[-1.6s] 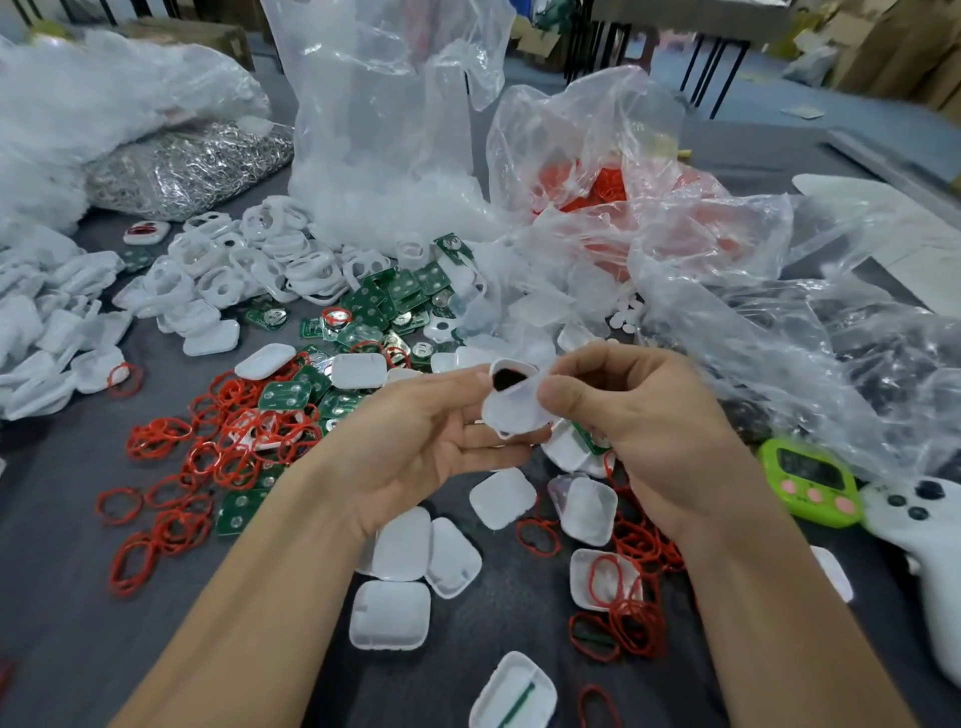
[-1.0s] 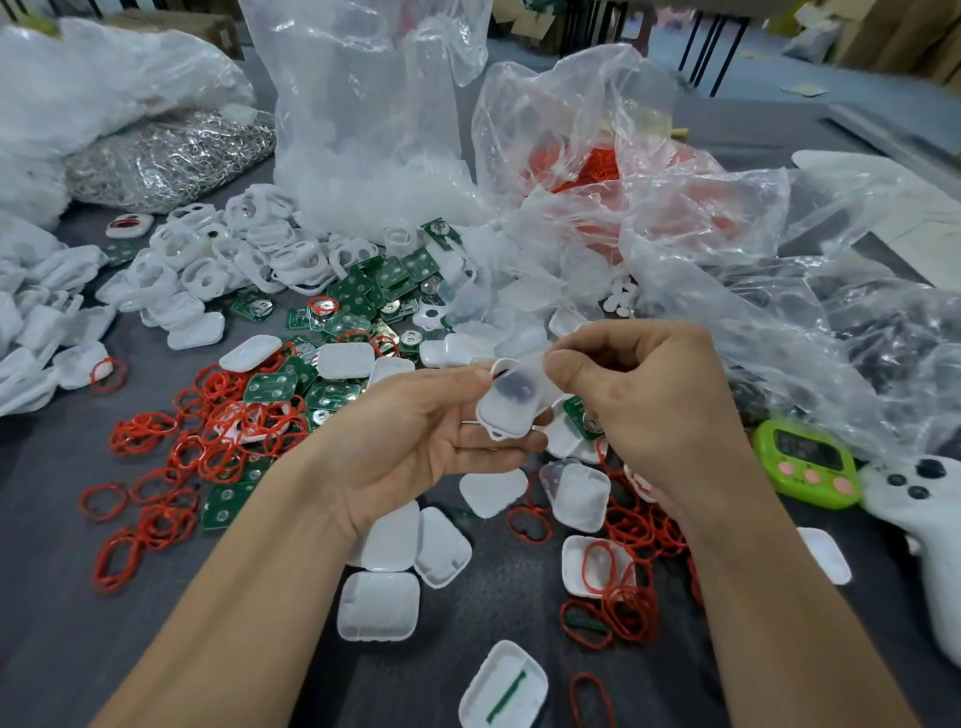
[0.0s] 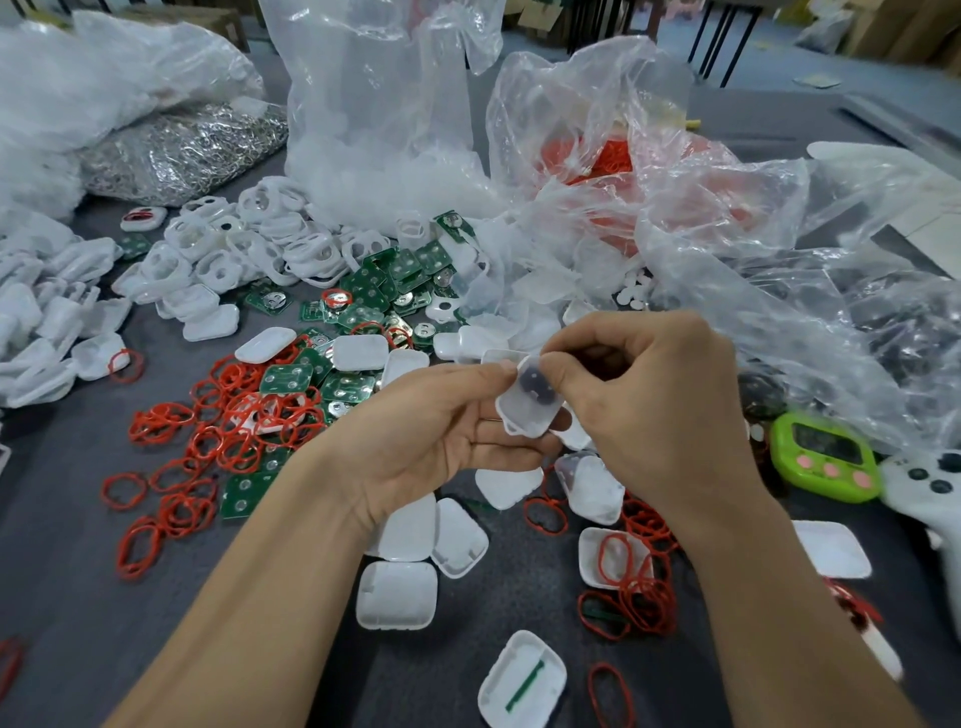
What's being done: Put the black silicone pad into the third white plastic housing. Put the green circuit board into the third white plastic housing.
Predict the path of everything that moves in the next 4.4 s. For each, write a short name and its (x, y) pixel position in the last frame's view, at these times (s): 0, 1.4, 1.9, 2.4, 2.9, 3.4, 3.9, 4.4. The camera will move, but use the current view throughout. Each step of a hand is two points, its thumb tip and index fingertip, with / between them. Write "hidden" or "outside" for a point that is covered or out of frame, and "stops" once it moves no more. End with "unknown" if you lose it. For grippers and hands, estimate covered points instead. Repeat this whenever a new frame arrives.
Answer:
white plastic housing with loop: (529, 399) (508, 362) (517, 368) (529, 381) stops
translucent silicone pad: (533, 393) (508, 358) (517, 364) hidden hidden hidden hidden hidden
green circuit board with coin cell: hidden (599, 408) (572, 351) (541, 373) (538, 374) stops
left hand: (518, 368)/(566, 388) (489, 345)/(537, 355) (500, 355)/(540, 355) (519, 362)/(559, 365) stops
right hand: (540, 353)/(540, 359) (594, 390)/(599, 381) (586, 345)/(595, 331) (559, 358)/(558, 349) (552, 354)/(551, 343) stops

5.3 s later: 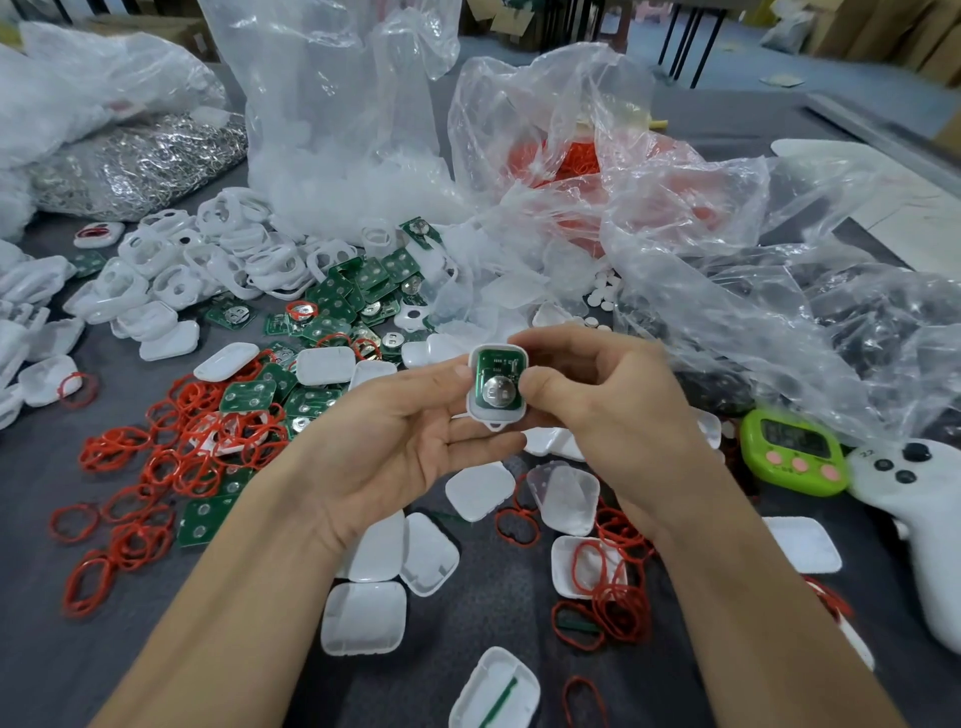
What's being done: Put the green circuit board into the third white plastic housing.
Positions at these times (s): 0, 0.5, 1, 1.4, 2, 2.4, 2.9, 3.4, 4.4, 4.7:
left hand: (479, 371)/(531, 362) (494, 384)/(524, 371) (490, 381)/(522, 376) (495, 387)/(529, 379) (506, 391)/(535, 377) (502, 400)/(535, 379) (499, 381)/(534, 372) (496, 374)/(528, 367) (510, 400)/(539, 376) (497, 390)/(532, 381)
right hand: (523, 376)/(507, 351) (512, 377)/(498, 358) (548, 385)/(520, 359) (517, 376)/(505, 366) (517, 373)/(505, 361) (520, 373)/(505, 360) (536, 357)/(507, 354) (525, 376)/(499, 353) (529, 364)/(509, 358) (522, 362)/(506, 355)

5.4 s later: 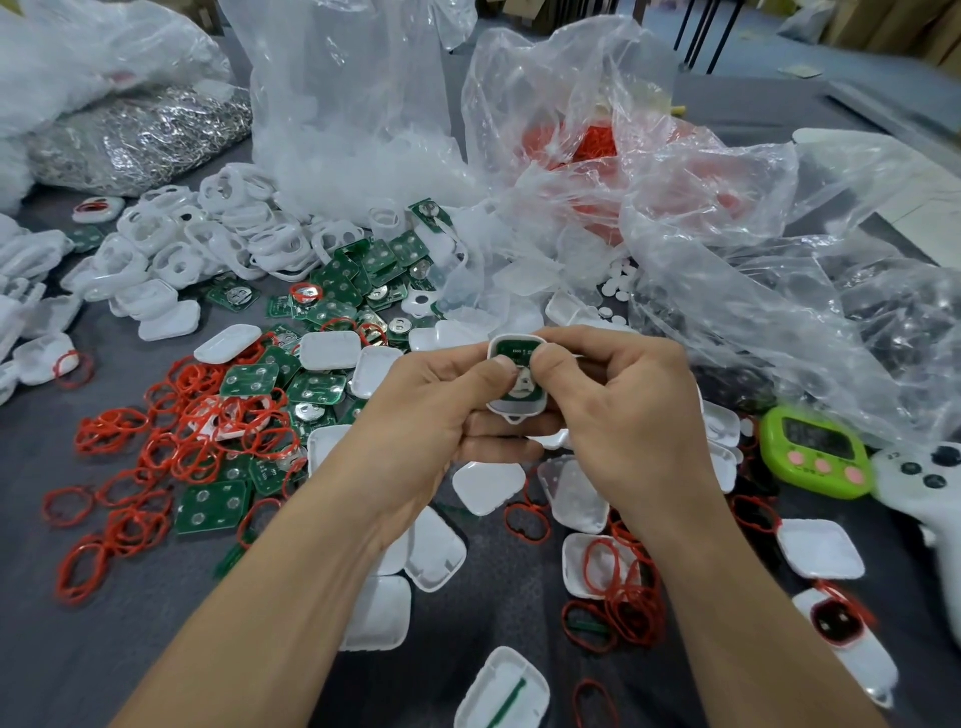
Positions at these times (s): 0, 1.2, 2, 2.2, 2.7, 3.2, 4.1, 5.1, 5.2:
green circuit board with coin cell: (518, 371) (513, 362) (600, 319) (564, 332) (539, 360) (533, 362) (533, 371) stops
left hand: (512, 361)/(555, 361) (491, 351)/(535, 357) (501, 339)/(554, 352) (506, 342)/(555, 356) (506, 352)/(553, 367) (506, 348)/(555, 365) (517, 353)/(560, 372) stops
right hand: (542, 345)/(519, 344) (513, 391)/(517, 358) (613, 327)/(602, 303) (586, 349)/(583, 314) (555, 350)/(562, 339) (552, 344)/(557, 338) (551, 343)/(556, 346) stops

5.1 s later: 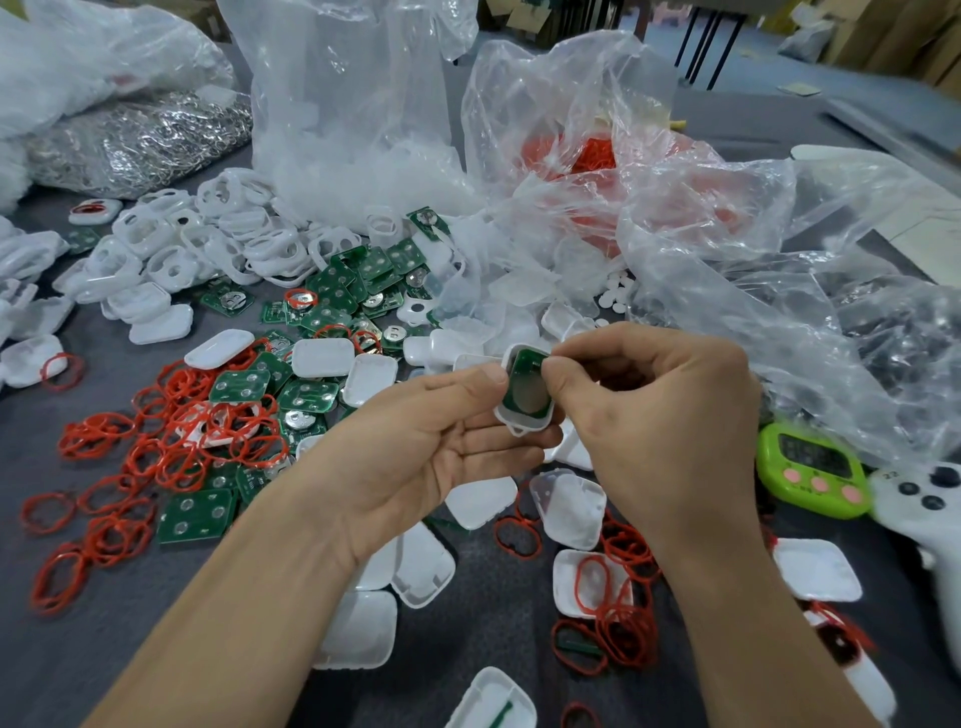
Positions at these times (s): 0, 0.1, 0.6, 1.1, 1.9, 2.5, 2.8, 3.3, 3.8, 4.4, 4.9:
white plastic housing with loop: (526, 390) (526, 390) (528, 390) (524, 392) (514, 400) (511, 392) (505, 395) (499, 407) (502, 410) (490, 398) (501, 395)
green circuit board with coin cell: (527, 384) (528, 384) (530, 384) (525, 386) (516, 391) (513, 384) (507, 386) (501, 403) (504, 405) (492, 392) (503, 389)
left hand: (510, 365)/(554, 384) (512, 369)/(556, 383) (509, 367)/(557, 381) (504, 376)/(551, 383) (527, 404)/(550, 382) (520, 398)/(545, 382) (506, 397)/(518, 376) (490, 370)/(513, 362) (490, 369)/(515, 359) (471, 357)/(501, 364) (486, 358)/(506, 351)
right hand: (544, 354)/(549, 357) (542, 355)/(550, 359) (575, 337)/(574, 341) (539, 369)/(535, 359) (526, 383)/(506, 370) (523, 373)/(505, 364) (523, 370)/(505, 354) (511, 384)/(506, 373) (519, 384)/(510, 380) (497, 407)/(479, 367) (506, 408)/(496, 365)

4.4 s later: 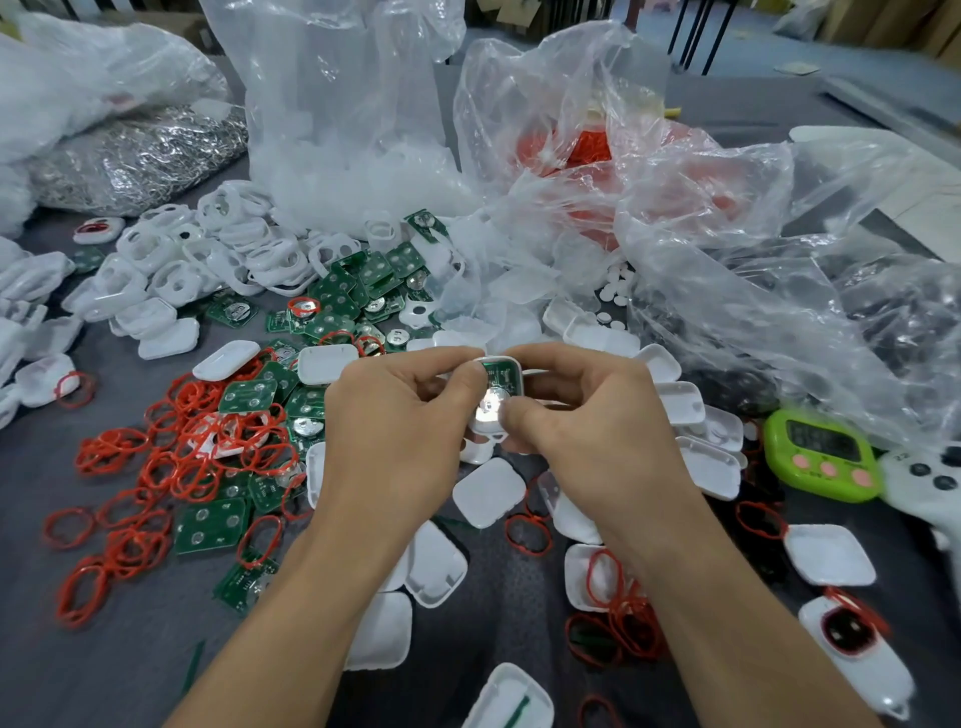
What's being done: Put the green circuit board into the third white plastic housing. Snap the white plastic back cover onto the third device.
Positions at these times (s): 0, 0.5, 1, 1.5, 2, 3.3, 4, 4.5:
white plastic housing with loop: (495, 398) (506, 394) (504, 384) (499, 385) (482, 367) (485, 377) (491, 379) (503, 386)
green circuit board with coin cell: (497, 392) (507, 388) (504, 379) (499, 378) (482, 361) (486, 371) (493, 373) (503, 380)
white plastic back cover: hidden hidden hidden hidden (629, 380) (569, 347) (580, 353) (602, 372)
left hand: (475, 358)/(504, 364) (489, 358)/(509, 351) (473, 356)/(511, 353) (494, 371)/(528, 341) (472, 324)/(514, 314) (457, 327)/(513, 341) (463, 336)/(521, 353) (489, 363)/(506, 346)
right hand: (503, 407)/(483, 368) (511, 407)/(499, 365) (531, 374)/(518, 363) (525, 368)/(517, 370) (631, 384)/(620, 371) (592, 343)/(571, 328) (582, 365)/(580, 317) (590, 346)/(582, 341)

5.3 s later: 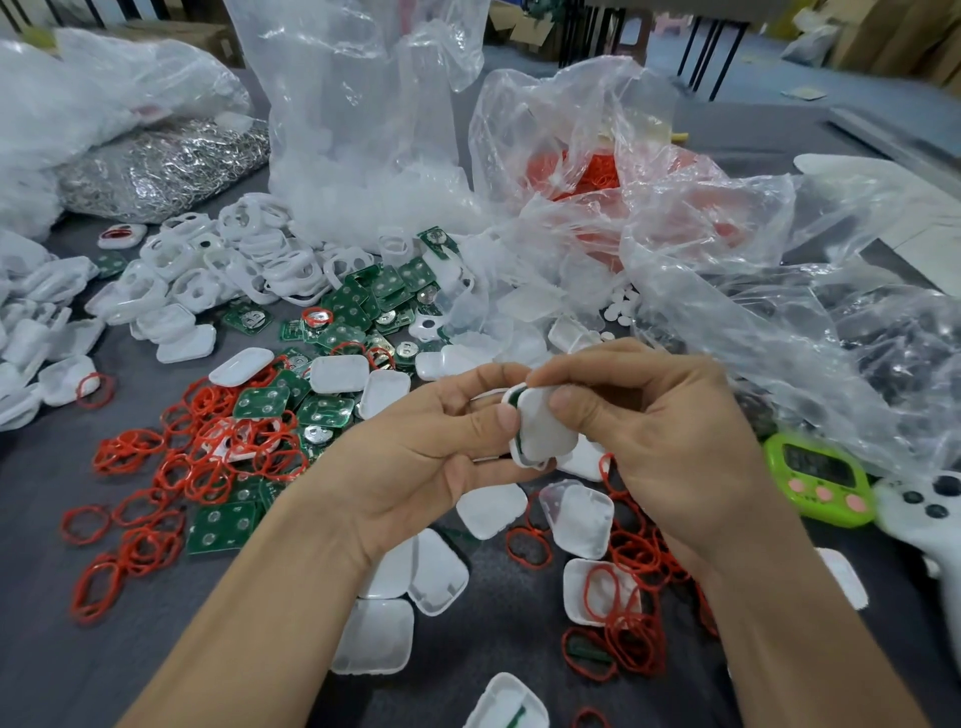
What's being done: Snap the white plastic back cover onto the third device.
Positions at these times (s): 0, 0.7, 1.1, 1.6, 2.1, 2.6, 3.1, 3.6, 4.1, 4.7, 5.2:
white plastic housing with loop: (526, 426) (525, 420) (530, 420) (520, 413) (514, 423) (509, 404) (515, 387) (505, 386) (509, 381) (517, 401) (506, 410)
white plastic back cover: (547, 423) (532, 418) (533, 417) (521, 412) (514, 423) (509, 405) (515, 388) (505, 388) (509, 382) (517, 402) (506, 410)
left hand: (537, 423)/(547, 378) (528, 414)/(543, 376) (520, 417)/(540, 375) (504, 393)/(507, 358) (514, 396)/(503, 375) (499, 375)/(491, 352) (512, 387)/(503, 361) (487, 376)/(487, 356) (507, 395)/(506, 344) (519, 415)/(526, 370) (520, 380)/(507, 347)
right hand: (541, 397)/(535, 378) (524, 386)/(537, 368) (537, 397)/(527, 400) (527, 379)/(523, 377) (514, 394)/(513, 389) (511, 368)/(486, 379) (516, 385)/(512, 369) (502, 390)/(496, 360) (508, 393)/(521, 348) (512, 431)/(526, 402) (516, 409)/(522, 398)

